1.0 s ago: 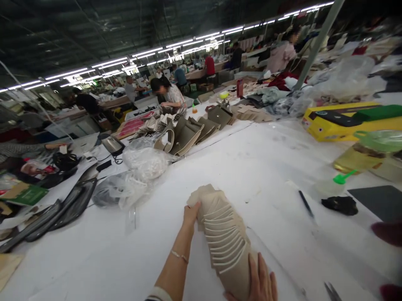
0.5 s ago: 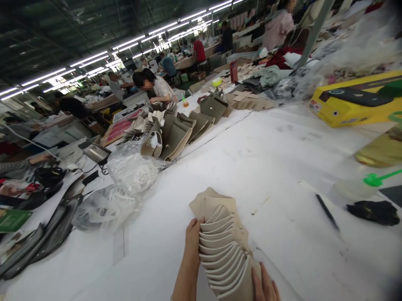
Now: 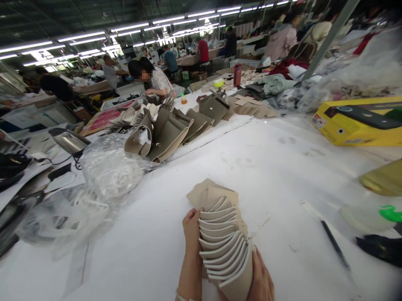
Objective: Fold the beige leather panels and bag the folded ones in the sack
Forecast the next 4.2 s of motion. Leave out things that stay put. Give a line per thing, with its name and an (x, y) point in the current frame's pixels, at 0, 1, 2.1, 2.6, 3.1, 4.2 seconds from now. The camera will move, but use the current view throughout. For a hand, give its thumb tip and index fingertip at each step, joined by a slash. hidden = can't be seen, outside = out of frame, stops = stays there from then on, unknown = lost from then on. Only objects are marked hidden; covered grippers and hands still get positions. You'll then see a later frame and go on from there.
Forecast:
stack of folded beige leather panels: (221, 238) (234, 167) (237, 170) stops
black pen: (335, 244) (335, 244) (335, 244) (332, 223) (322, 220) (237, 281)
left hand: (204, 208)/(201, 215) (215, 158)/(216, 162) unknown

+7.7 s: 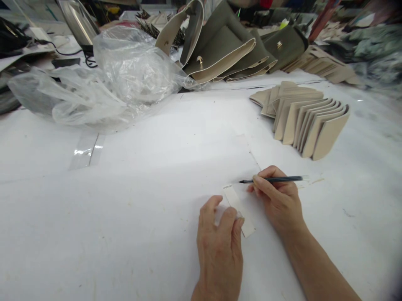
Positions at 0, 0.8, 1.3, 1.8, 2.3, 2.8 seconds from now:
black pen: (272, 180) (269, 199) (260, 202) (259, 205) (306, 219) (245, 212)
left hand: (233, 219)/(237, 215) (227, 218)/(231, 209) (228, 221)/(233, 211) (230, 222)/(235, 217) (215, 217)/(220, 206) (203, 211)/(205, 202)
right hand: (255, 177)/(259, 181) (257, 198)/(257, 203) (250, 201)/(250, 205) (247, 207)/(249, 212) (277, 210)/(268, 217) (241, 228)/(246, 224)

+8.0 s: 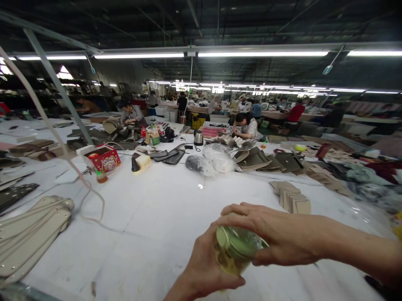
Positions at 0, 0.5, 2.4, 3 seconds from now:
clear bottle of yellow tea with green looped lid: (237, 248) (236, 237) (253, 248) (248, 242)
left hand: (245, 289)/(231, 231) (244, 271)/(224, 228) (256, 287)/(242, 235) (249, 272)/(234, 230)
right hand: (258, 262)/(217, 233) (226, 228)/(237, 220) (299, 266)/(242, 228) (252, 241)/(241, 218)

